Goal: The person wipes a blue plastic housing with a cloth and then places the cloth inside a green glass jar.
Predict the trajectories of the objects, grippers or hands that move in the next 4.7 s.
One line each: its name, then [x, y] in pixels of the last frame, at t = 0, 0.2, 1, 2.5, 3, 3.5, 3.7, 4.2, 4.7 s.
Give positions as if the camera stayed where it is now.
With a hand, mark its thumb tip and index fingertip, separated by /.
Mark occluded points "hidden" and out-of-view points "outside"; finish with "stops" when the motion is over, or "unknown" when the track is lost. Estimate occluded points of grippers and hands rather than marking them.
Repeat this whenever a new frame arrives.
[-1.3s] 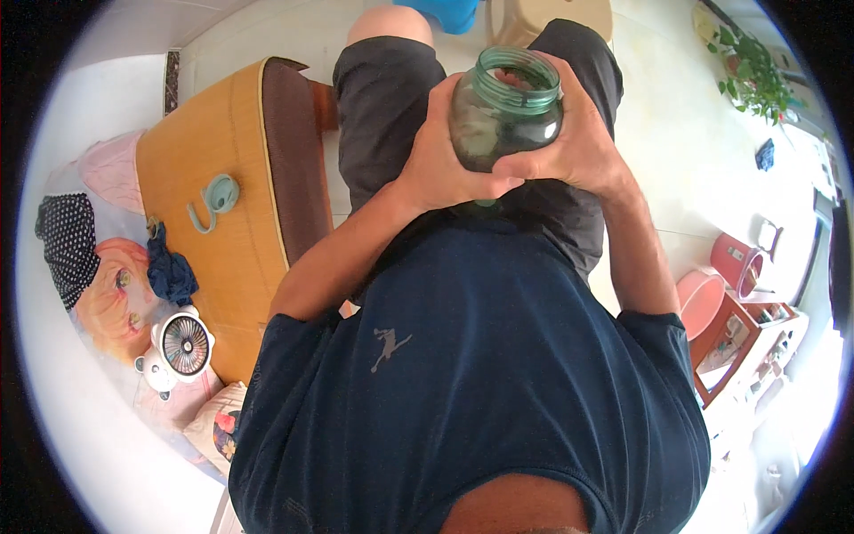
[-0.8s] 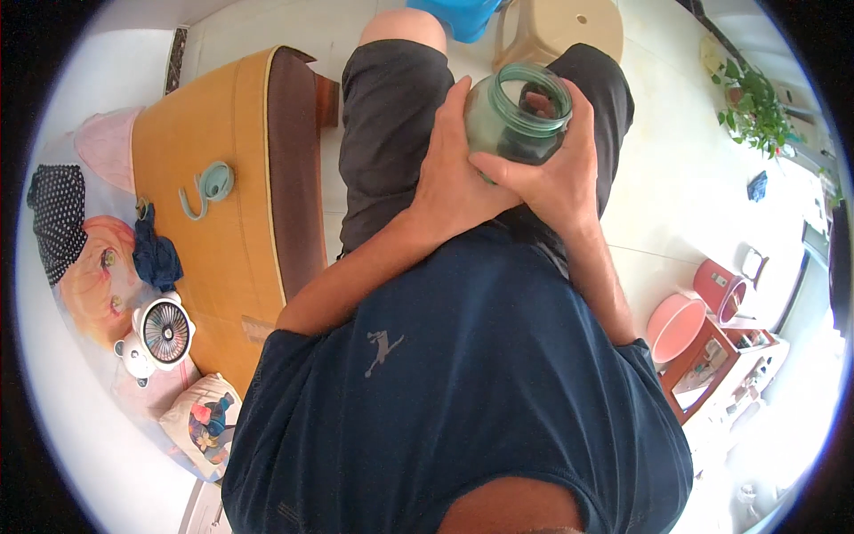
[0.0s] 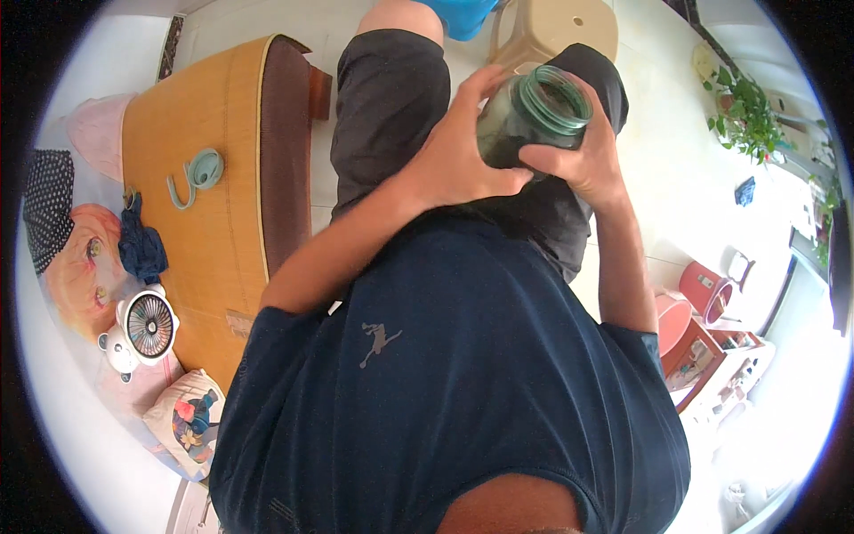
green glass jar: [534, 117] [524, 117] [528, 106] [466, 127] [473, 151] [481, 152] [476, 143] [471, 118] [457, 135]
grey patterned cloth: hidden hidden hidden [517, 128] [517, 154] [494, 112] [484, 100] [506, 126] [492, 120]
left hand: [527, 186]/[507, 78] [529, 176]/[485, 81] [530, 161]/[514, 59] [493, 181]/[452, 82] [487, 202]/[454, 95] [495, 205]/[460, 77] [490, 174]/[445, 70] [489, 147]/[468, 49] [483, 156]/[449, 93]
right hand: [524, 153]/[553, 78] [494, 154]/[548, 86] [532, 145]/[539, 73] [529, 126]/[513, 83] [529, 118]/[493, 93] [473, 88]/[446, 92] [471, 75]/[446, 74] [507, 85]/[483, 72] [496, 114]/[491, 89]

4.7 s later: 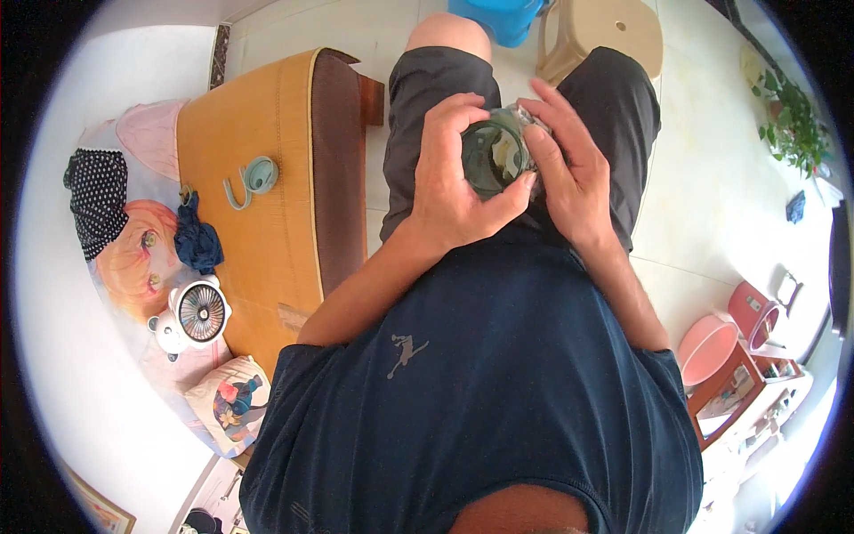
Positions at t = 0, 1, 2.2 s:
green glass jar: [496, 155] [520, 175] [530, 179]
left hand: [522, 175]/[485, 114] [539, 191]/[519, 128] [547, 193]/[520, 135]
right hand: [534, 133]/[529, 107] [513, 129]/[493, 120] [497, 122]/[483, 131]

